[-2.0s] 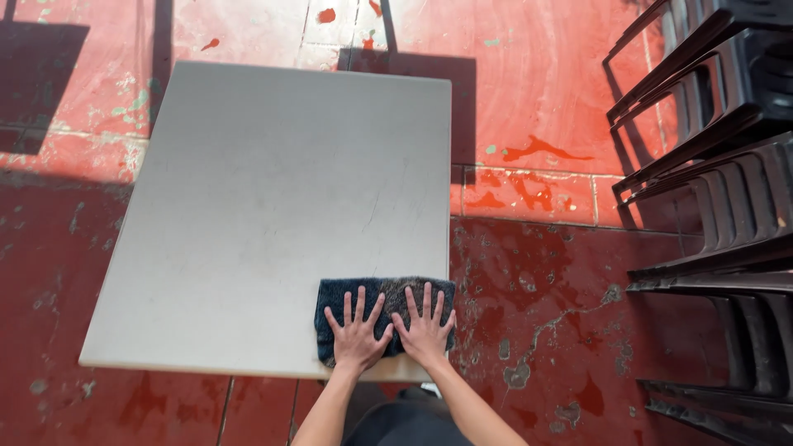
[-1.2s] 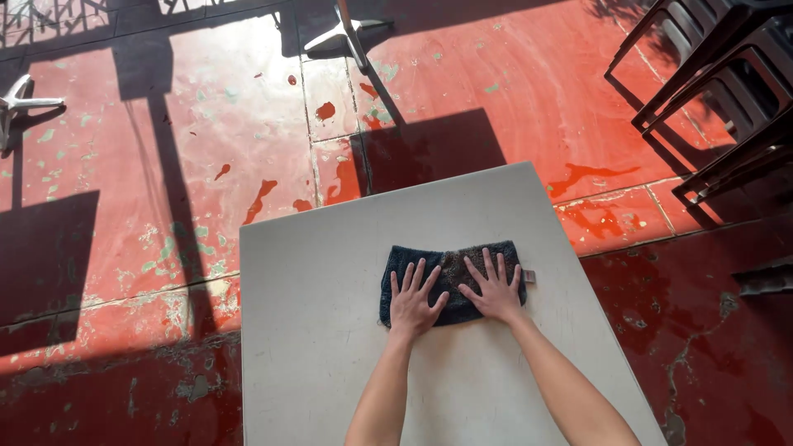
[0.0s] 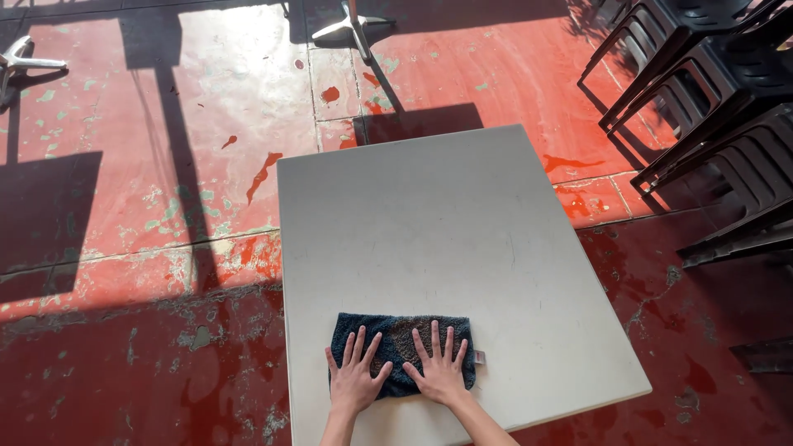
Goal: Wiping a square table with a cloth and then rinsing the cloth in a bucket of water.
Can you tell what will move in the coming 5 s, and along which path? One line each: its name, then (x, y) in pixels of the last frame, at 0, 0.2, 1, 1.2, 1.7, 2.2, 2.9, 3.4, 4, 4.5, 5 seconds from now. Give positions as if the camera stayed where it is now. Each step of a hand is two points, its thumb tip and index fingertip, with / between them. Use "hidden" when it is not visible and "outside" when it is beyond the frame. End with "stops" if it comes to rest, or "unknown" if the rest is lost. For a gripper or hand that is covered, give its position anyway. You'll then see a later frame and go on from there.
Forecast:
dark blue-gray cloth: (401, 354) (381, 305) (378, 331) (378, 383) (378, 419) (380, 413) (379, 411) (372, 363) (372, 356) (361, 287) (345, 209)
left hand: (390, 364)/(376, 331) (370, 314)/(359, 283) (367, 344)/(351, 313) (367, 399)/(350, 367) (373, 441)/(347, 398) outside/(351, 396) outside/(351, 395) (379, 402)/(353, 344) (380, 390)/(355, 336) (365, 299)/(346, 271) (341, 218)/(333, 195)
right hand: (404, 366)/(415, 330) (384, 312)/(396, 278) (385, 347)/(397, 313) (386, 401)/(397, 362) outside/(394, 397) outside/(393, 391) outside/(390, 389) (378, 401)/(381, 345) (378, 384)/(381, 334) (367, 299)/(368, 267) (355, 222)/(353, 197)

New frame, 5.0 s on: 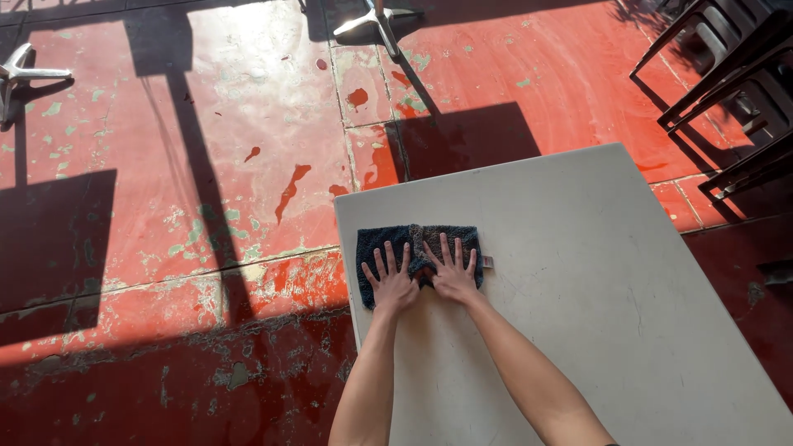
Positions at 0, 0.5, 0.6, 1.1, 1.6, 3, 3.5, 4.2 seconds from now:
dark blue-gray cloth: (419, 260) outside outside outside (404, 305) outside (408, 259) (407, 251)
left hand: (418, 273)/(404, 245) outside/(441, 441) outside outside (393, 322)/(380, 292) outside/(413, 417) (398, 254)/(397, 228) (397, 247)/(407, 221)
right hand: (430, 274)/(426, 244) outside/(464, 433) outside outside (398, 327)/(409, 293) outside (400, 285)/(423, 260) (399, 273)/(425, 260)

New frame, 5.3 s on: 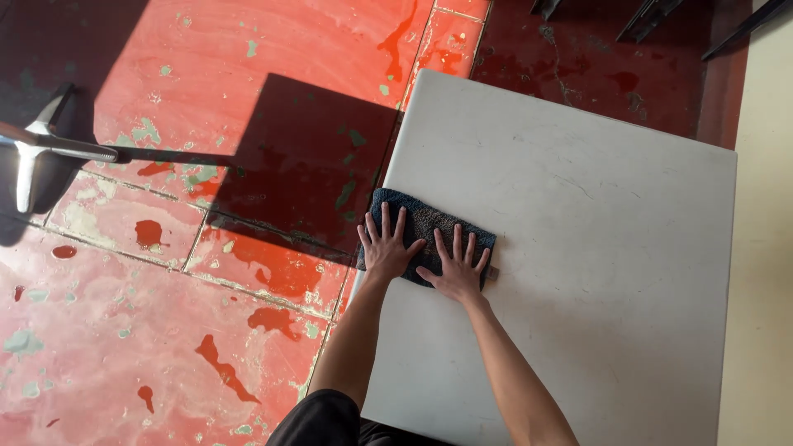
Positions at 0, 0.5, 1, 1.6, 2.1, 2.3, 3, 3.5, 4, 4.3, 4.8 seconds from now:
dark blue-gray cloth: (426, 240) (435, 201) (399, 357) (400, 341) (426, 204) (432, 185) (382, 321) (380, 341) (441, 159) (467, 108) (448, 137)
left hand: (424, 240)/(401, 208) (423, 203)/(405, 174) (389, 364)/(372, 329) (391, 347)/(377, 308) (415, 196)/(408, 169) (423, 177)/(420, 151) (367, 324)/(373, 295) (372, 329)/(379, 300) (436, 144)/(440, 121) (460, 88)/(450, 87) (441, 136)/(455, 116)
right hand: (417, 275)/(438, 232) (427, 223)/(445, 194) (403, 376)/(417, 344) (397, 365)/(413, 330) (416, 220)/(434, 197) (422, 199)/(442, 179) (372, 346)/(393, 325) (361, 358)/(389, 340) (419, 181)/(446, 167) (450, 118)/(474, 105) (431, 161)/(451, 150)

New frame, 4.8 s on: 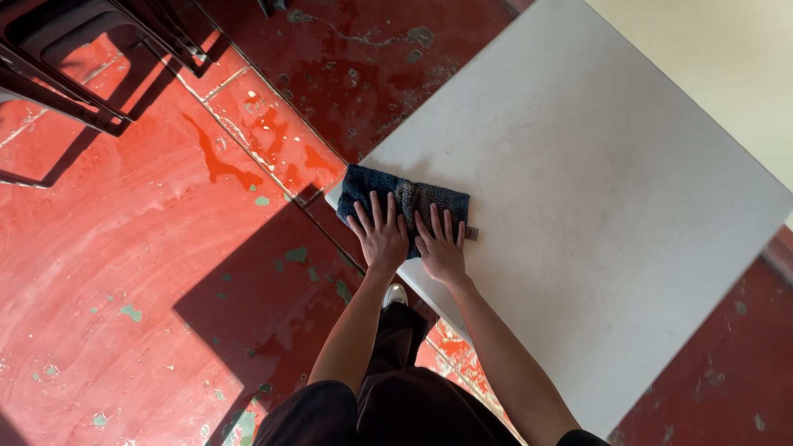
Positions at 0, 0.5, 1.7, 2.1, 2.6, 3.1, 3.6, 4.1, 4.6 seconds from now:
dark blue-gray cloth: (404, 211) (445, 292) (486, 117) (415, 188) (395, 209) (487, 108) (528, 71) (412, 158) (408, 168)
left hand: (401, 217)/(389, 194) (438, 295)/(438, 266) (474, 110)/(474, 82) (401, 179)/(404, 150) (381, 198)/(382, 167) (476, 91)/(478, 66) (517, 60)/(521, 40) (396, 155)/(412, 134) (405, 154)/(423, 129)
right hand: (416, 239)/(415, 214) (434, 320)/(452, 294) (472, 125)/(494, 118) (398, 198)/(423, 188) (378, 211)/(404, 200) (474, 105)/(500, 99) (523, 79)/(543, 70) (399, 163)/(424, 155) (394, 167)/(423, 169)

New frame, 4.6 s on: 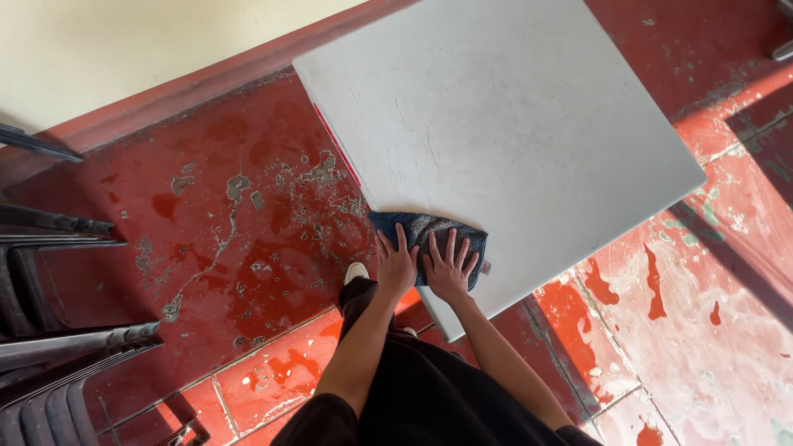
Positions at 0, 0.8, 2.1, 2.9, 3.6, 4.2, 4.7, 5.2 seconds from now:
dark blue-gray cloth: (429, 248) (353, 55) (375, 74) (472, 18) (342, 61) (392, 42) outside outside
left hand: (417, 247)/(397, 224) (352, 47)/(341, 27) (374, 77)/(376, 49) (465, 14)/outside (329, 55)/(346, 36) (389, 31)/(400, 8) outside outside
right hand: (423, 259)/(431, 234) (351, 69)/(364, 45) (363, 88)/(388, 78) (452, 27)/(477, 25) (323, 69)/(348, 68) (376, 44)/(401, 49) outside/(530, 4) outside

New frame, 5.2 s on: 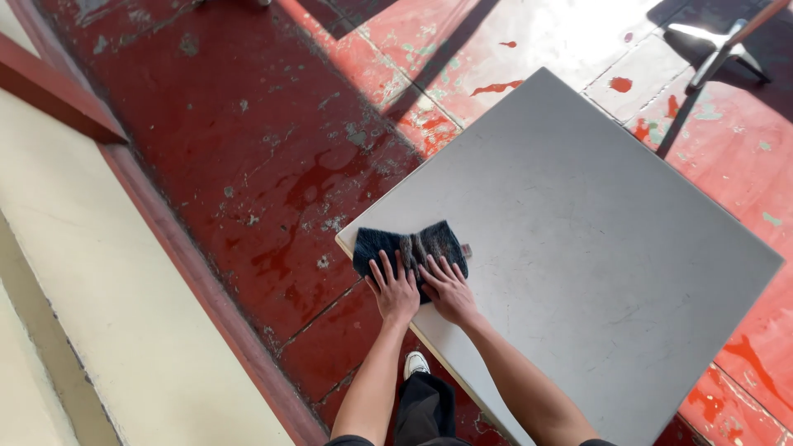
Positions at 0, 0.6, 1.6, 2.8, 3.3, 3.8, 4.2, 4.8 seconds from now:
dark blue-gray cloth: (410, 259) (516, 425) (200, 324) (107, 91) (15, 8) outside outside outside
left hand: (411, 271)/(395, 251) (502, 439)/(502, 421) (181, 321)/(197, 310) (85, 73)/(99, 81) outside/(26, 6) outside outside outside
right hand: (423, 287)/(420, 263) outside/(518, 439) (194, 314)/(199, 298) (111, 85)/(117, 83) outside/(27, 6) outside outside outside

